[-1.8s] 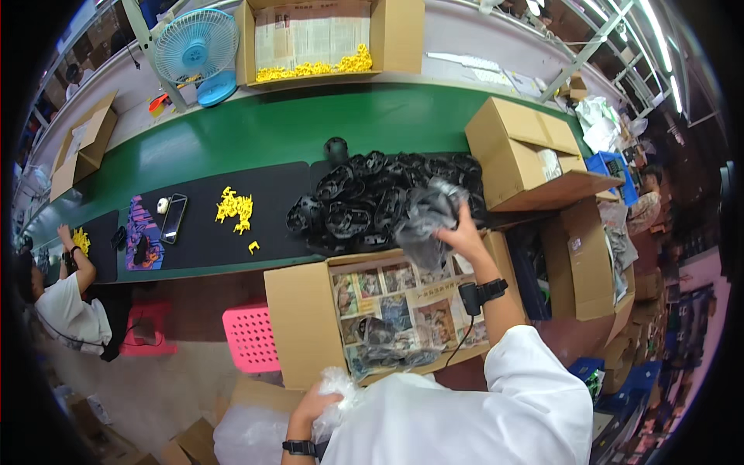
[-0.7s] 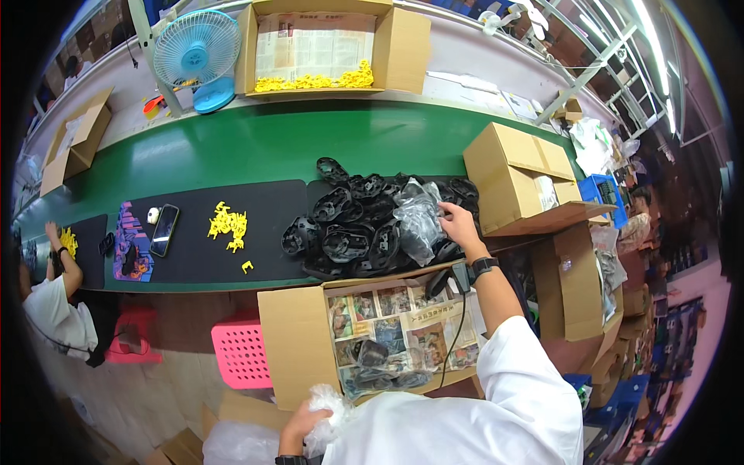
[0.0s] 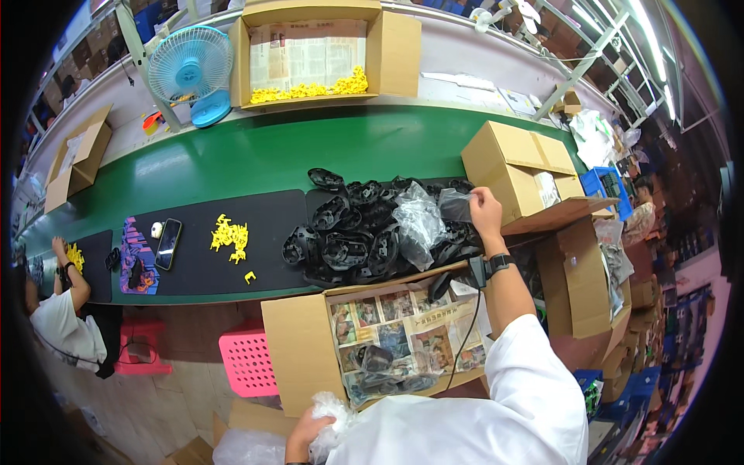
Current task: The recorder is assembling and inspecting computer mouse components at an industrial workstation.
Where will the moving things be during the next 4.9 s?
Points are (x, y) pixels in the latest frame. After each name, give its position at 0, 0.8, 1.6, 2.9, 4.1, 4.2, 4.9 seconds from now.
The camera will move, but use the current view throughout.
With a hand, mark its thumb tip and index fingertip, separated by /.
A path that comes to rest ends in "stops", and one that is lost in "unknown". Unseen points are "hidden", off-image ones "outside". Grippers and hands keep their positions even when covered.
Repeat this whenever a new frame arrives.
clear plastic bags from mouse shells: (428, 217) (421, 221) (420, 219) (417, 206) (438, 325) (417, 324) (422, 256)
left hand: (333, 419)/(332, 408) (325, 416)/(326, 409) (315, 417)/(317, 409) (320, 416)/(311, 406) (331, 413)/(330, 403) stops
right hand: (476, 195)/(474, 192) (463, 198)/(467, 203) (454, 194)/(456, 199) (424, 190)/(421, 188) (425, 300)/(438, 303) (408, 303)/(425, 309) (437, 246)/(439, 231)

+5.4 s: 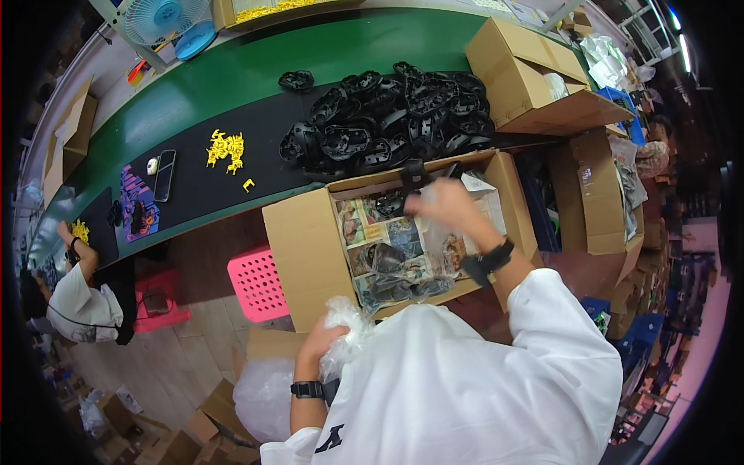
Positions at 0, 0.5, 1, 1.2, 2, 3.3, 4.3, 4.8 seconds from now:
clear plastic bags from mouse shells: (439, 236) (408, 262) (419, 237) (424, 247) (452, 263) (438, 236) (439, 231) (391, 282)
right hand: (410, 207)/(432, 201) (400, 262)/(408, 243) (423, 238)/(415, 216) (419, 246)/(419, 238) (440, 263)/(447, 254) (434, 236)/(444, 225) (443, 215)/(447, 214) (385, 292)/(382, 281)

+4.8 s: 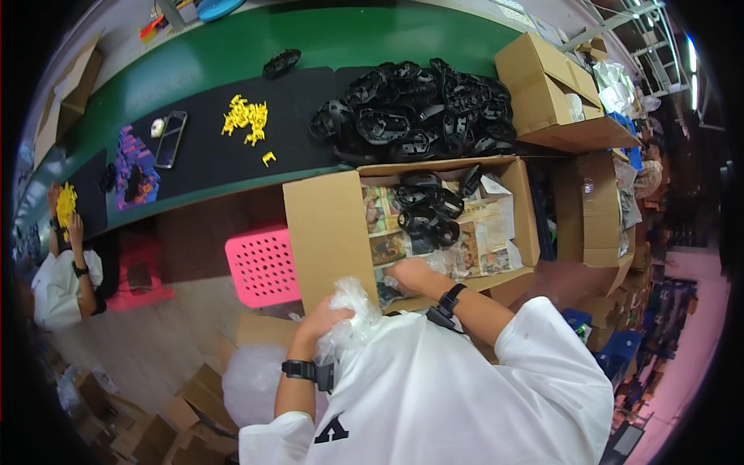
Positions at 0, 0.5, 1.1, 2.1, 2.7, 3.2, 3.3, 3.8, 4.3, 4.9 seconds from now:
crumpled wad of plastic bags: (350, 310) (344, 303) (347, 315) (527, 360) (514, 383) hidden hidden hidden hidden hidden
clear plastic bags from mouse shells: (401, 276) (446, 250) (427, 312) (525, 364) (514, 383) hidden hidden hidden hidden hidden
left hand: (352, 312)/(355, 299) (341, 298)/(342, 281) (396, 288)/(395, 283) (541, 353)/(532, 349) (539, 332)/(528, 331) (518, 338)/(508, 336) (525, 334)/(512, 328) (542, 339)/(537, 333) (445, 364)/(442, 358) (427, 234)/(416, 225)
right hand: (395, 285)/(392, 274) (450, 233)/(455, 223) (423, 307)/(432, 295) (527, 358)/(537, 353) (513, 383)/(516, 388) (473, 362)/(473, 364) (491, 366)/(487, 368) (508, 366)/(504, 365) (539, 312)/(536, 311) (486, 196)/(476, 183)

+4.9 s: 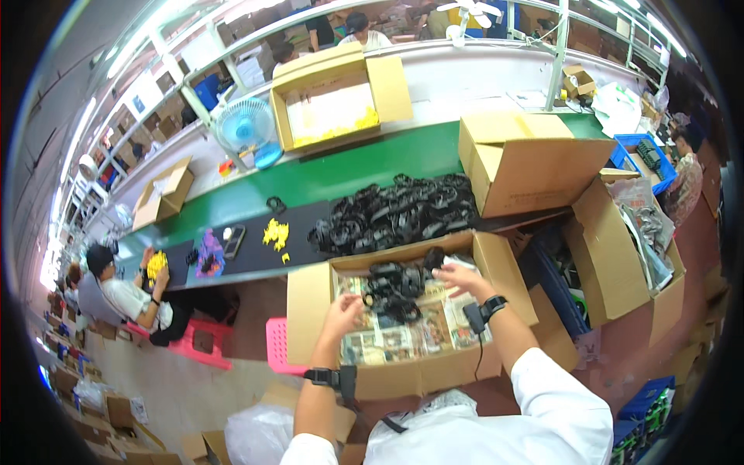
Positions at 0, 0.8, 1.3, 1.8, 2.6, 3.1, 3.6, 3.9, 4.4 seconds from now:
bunch of black mouse shells: (394, 293) (395, 294) (384, 291) (361, 218) hidden hidden hidden hidden hidden
handful of black mouse shells: hidden hidden hidden hidden hidden (410, 288) (417, 286) (425, 292) (415, 309)
left hand: (360, 301)/(360, 298) (403, 312)/(374, 289) (390, 304)/(384, 295) (359, 232)/(347, 221) (394, 291)/(400, 276) (393, 293)/(395, 270) (409, 295)/(400, 271) (410, 297)/(403, 288) (408, 330)/(396, 316)
right hand: (434, 273)/(442, 268) (395, 297)/(418, 273) (380, 296)/(390, 274) (385, 228)/(400, 215) (452, 274)/(467, 268) (414, 305)/(426, 288) (415, 287)/(430, 282) (425, 297)/(430, 299) (404, 315)/(406, 316)

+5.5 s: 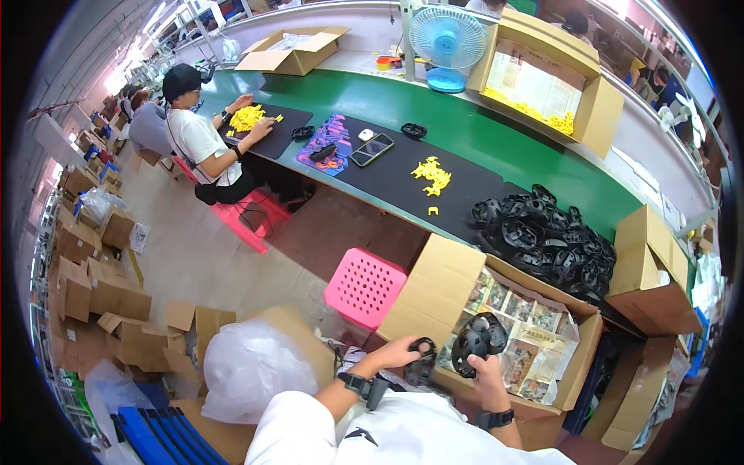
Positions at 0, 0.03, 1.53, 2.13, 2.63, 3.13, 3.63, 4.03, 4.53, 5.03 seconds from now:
black mouse shell: (421, 360) (411, 358) (288, 213) (303, 190) (362, 206) (384, 160) (471, 177) (470, 171) stops
handful of black mouse shells: (479, 342) (473, 342) (419, 287) (432, 276) (446, 281) (463, 204) (482, 190) (487, 196) (478, 178) hidden
black mouse shell: (414, 130) (414, 130) (414, 130) (414, 130) (414, 130) (414, 130) (414, 130) (397, 124) (375, 116) (367, 175)
left hand: (420, 354)/(427, 341) (411, 352)/(418, 340) (294, 199)/(296, 204) (309, 176)/(313, 182) (368, 195)/(369, 198) (389, 151)/(394, 153) (480, 174)/(482, 168) (409, 142)/(423, 120) (378, 122)/(386, 105) (363, 159)/(384, 170)
right hand: (468, 358)/(472, 337) (461, 360)/(466, 337) (393, 283)/(421, 291) (404, 272)/(433, 283) (418, 282)/(449, 279) (437, 217)/(465, 201) (468, 199)/(490, 188) (477, 201)/(496, 197) (467, 191)/(491, 174) (394, 224)/(397, 219)

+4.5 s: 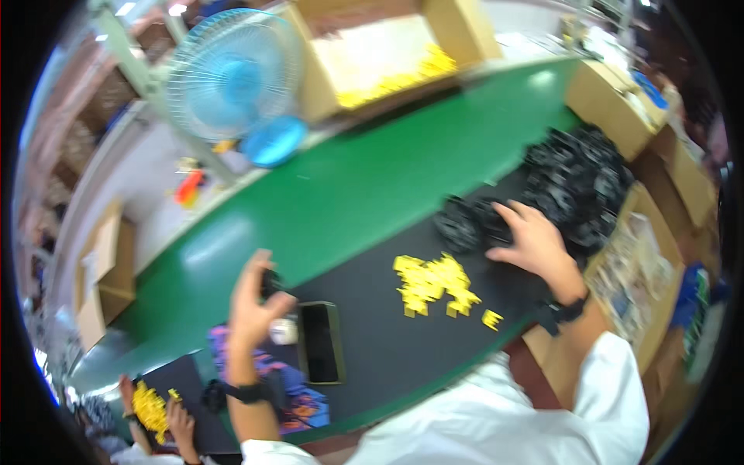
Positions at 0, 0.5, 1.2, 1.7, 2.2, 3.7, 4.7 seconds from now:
black mouse shell: (270, 285) (385, 382) (436, 367) (440, 369) (428, 363) (397, 391) (461, 384)
newspaper sheet: (629, 273) (629, 273) (629, 273) (642, 294) hidden (624, 415) hidden
left hand: (289, 297)/(267, 258) (365, 395)/(382, 352) (408, 372)/(428, 343) (413, 371)/(433, 341) (403, 355)/(431, 340) (355, 384)/(404, 359) (454, 363)/(473, 347)
right hand: (498, 255)/(503, 203) (487, 394)/(474, 380) (609, 334)/(620, 316) (600, 339)/(606, 324) (639, 409)/(635, 396) (491, 390)/(482, 380) (498, 313)/(494, 308)

